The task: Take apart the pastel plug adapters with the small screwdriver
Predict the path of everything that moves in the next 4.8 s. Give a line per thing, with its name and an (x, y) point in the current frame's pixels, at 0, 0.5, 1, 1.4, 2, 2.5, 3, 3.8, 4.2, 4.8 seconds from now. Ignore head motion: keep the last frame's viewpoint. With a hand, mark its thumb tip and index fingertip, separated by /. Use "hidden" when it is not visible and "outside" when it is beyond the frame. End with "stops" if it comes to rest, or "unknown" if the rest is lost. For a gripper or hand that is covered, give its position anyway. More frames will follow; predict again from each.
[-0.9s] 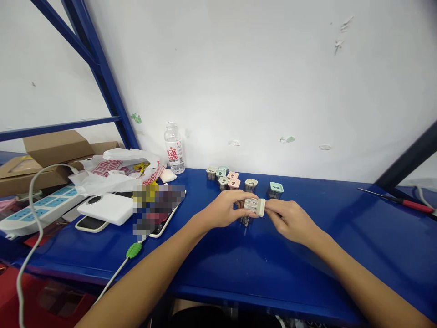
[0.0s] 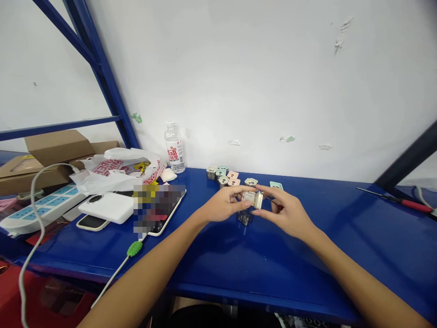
small screwdriver: hidden hidden hidden hidden hidden hidden (290, 189) (273, 192) (254, 201) (262, 199)
cream square adapter top with insert: (254, 199) (254, 205) (257, 203) (253, 207) (250, 208) (250, 209) (292, 199) (300, 195) stops
smoky transparent adapter shell: (245, 216) (245, 216) (245, 216) (244, 217) (245, 217) (246, 218) (287, 207) (292, 204) stops
mint green square adapter top: (277, 185) (277, 185) (277, 185) (277, 185) (277, 185) (277, 185) (277, 185) (270, 199) (253, 216) (259, 215)
smoky transparent adapter shell: (274, 193) (274, 193) (274, 193) (274, 193) (274, 193) (274, 193) (274, 193) (267, 207) (245, 216) (244, 216)
left hand: (254, 203)/(257, 192) (249, 203)/(244, 202) (247, 200)/(244, 204) (245, 206)/(249, 208) (244, 204)/(245, 205) (233, 188)/(233, 195) (223, 182)/(224, 184) (255, 219)/(251, 198) (254, 235)/(251, 215) (255, 237)/(245, 220)
right hand: (256, 209)/(255, 186) (256, 211)/(250, 195) (254, 207)/(255, 191) (249, 213)/(251, 195) (246, 215)/(246, 202) (247, 215)/(246, 204) (287, 203)/(292, 195) (265, 206)/(267, 199) (249, 225)/(258, 211) (251, 224)/(264, 213)

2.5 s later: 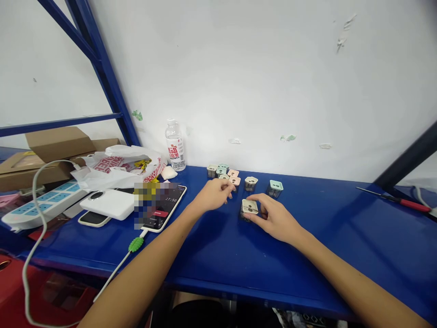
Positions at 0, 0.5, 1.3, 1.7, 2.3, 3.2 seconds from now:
small screwdriver: hidden (289, 187) (273, 190) (254, 199) (262, 196) (274, 195)
cream square adapter top with insert: (250, 207) (291, 197) (300, 193) stops
smoky transparent adapter shell: (246, 215) (287, 205) (291, 202) stops
mint green square adapter top: (277, 185) (277, 185) (269, 197) (252, 214) (257, 213) (257, 199)
smoky transparent adapter shell: (274, 192) (274, 192) (266, 204) (244, 214) stops
left hand: (233, 186)/(233, 192) (223, 180)/(224, 182) (255, 217)/(251, 196) (254, 232)/(251, 212) (254, 234)/(245, 217) (182, 179)/(168, 186)
right hand: (247, 213)/(246, 201) (286, 201)/(292, 193) (264, 204)/(267, 197) (249, 223)/(258, 209) (250, 221)/(263, 210) (256, 205)/(255, 192)

